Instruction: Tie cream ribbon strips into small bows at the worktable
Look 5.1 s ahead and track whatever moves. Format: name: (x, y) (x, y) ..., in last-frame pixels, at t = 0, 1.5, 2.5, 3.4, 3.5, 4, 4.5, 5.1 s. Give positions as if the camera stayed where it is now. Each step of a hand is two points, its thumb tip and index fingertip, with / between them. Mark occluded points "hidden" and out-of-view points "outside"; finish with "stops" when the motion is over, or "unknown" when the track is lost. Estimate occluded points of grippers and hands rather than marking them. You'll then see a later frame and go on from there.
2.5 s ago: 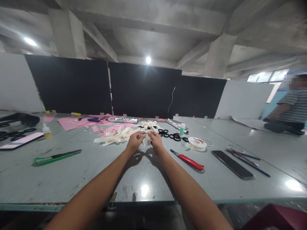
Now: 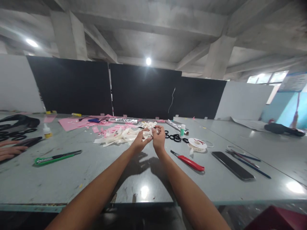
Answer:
cream ribbon strip: (148, 133) (144, 135) (145, 135) (144, 136) (144, 136) (144, 136) stops
left hand: (152, 138)/(150, 129) (144, 131)/(143, 126) (144, 134)/(144, 128) (143, 135)/(144, 128) (143, 135)/(144, 128) (145, 137)/(143, 128) (145, 135)/(143, 127) (147, 135)/(146, 132)
right hand: (153, 128)/(155, 127) (147, 132)/(147, 133) (147, 135)/(147, 131) (146, 137)/(147, 137) (146, 137)/(147, 137) (147, 136)/(147, 134) (144, 135)/(146, 136) (147, 132)/(149, 136)

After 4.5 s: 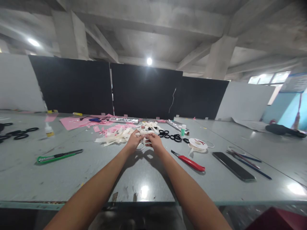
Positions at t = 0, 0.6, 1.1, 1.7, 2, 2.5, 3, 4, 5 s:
left hand: (146, 135)/(144, 127) (148, 135)/(147, 132) (146, 132)/(144, 131) (149, 135)/(147, 134) (148, 135)/(146, 132) (148, 135)/(146, 133) (145, 132)/(143, 130) (146, 133)/(144, 131) (147, 133)/(143, 126)

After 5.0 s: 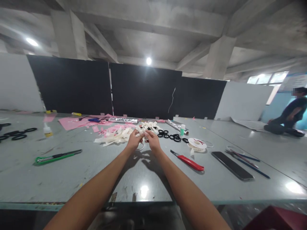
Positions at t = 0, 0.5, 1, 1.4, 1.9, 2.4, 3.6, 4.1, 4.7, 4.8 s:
left hand: (146, 133)/(143, 126) (146, 134)/(143, 127) (147, 137)/(147, 131) (146, 136)/(147, 129) (147, 136)/(146, 128) (144, 133)/(142, 127) (146, 136)/(145, 128) stops
right hand: (145, 133)/(144, 131) (145, 133)/(142, 133) (148, 134)/(148, 136) (148, 135)/(148, 136) (152, 132)/(154, 133) (147, 134)/(145, 132) (147, 137)/(144, 133) (147, 138)/(146, 137) (147, 136)/(146, 137) (148, 135)/(147, 138)

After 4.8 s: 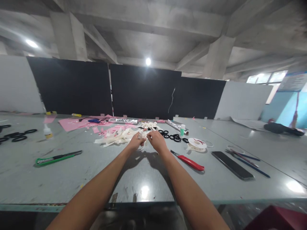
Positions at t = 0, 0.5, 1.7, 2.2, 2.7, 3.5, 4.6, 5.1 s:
cream ribbon strip: (144, 137) (144, 135) (139, 136) (139, 137) (142, 138) (144, 135) (147, 132) (151, 126)
left hand: (147, 139)/(146, 129) (147, 137)/(146, 129) (142, 134)/(142, 128) (141, 130)/(144, 132) (144, 132)/(141, 140) (145, 138)/(147, 128) (148, 135)/(149, 127) (147, 131)/(147, 119)
right hand: (148, 136)/(147, 138) (148, 136)/(145, 134) (142, 142)/(140, 131) (141, 142)/(137, 132) (143, 136)/(142, 135) (146, 133)/(145, 133) (147, 132)/(147, 134) (159, 125)/(156, 120)

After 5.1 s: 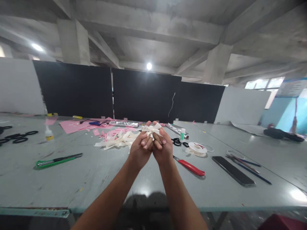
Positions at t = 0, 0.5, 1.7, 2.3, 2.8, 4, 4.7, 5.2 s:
cream ribbon strip: (152, 131) (145, 157) (140, 162) (139, 167) (142, 169) (150, 171) (151, 173) (150, 168)
left hand: (148, 135)/(148, 124) (147, 167)/(142, 144) (143, 174)/(141, 149) (140, 167)/(146, 157) (151, 182)/(153, 174) (150, 178)/(150, 159) (143, 176)/(149, 161) (148, 171)/(144, 151)
right hand: (160, 130)/(157, 125) (147, 169)/(147, 151) unknown

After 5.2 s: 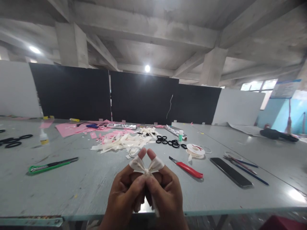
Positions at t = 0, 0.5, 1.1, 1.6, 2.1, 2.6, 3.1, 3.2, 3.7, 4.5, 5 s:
cream ribbon strip: (147, 171) (149, 164) (147, 163) (155, 165) (150, 166) (151, 170) (156, 166) (156, 165) (149, 173) stops
left hand: (144, 174)/(141, 154) (142, 169)/(144, 149) (142, 163)/(143, 150) (153, 179)/(153, 164) (151, 168)/(151, 160) (149, 178)/(150, 160) (142, 172)/(147, 165) (141, 168)/(145, 164) (151, 172)/(148, 178) (153, 179)/(151, 174) (152, 176)/(149, 175)
right hand: (148, 175)/(147, 152) (156, 168)/(145, 148) (149, 167)/(146, 148) (161, 161)/(155, 152) (150, 170)/(147, 154) (157, 176)/(149, 155) (160, 167)/(155, 159) (161, 166)/(156, 157) (160, 167)/(143, 167) (151, 162)/(149, 167) (151, 163)/(149, 164)

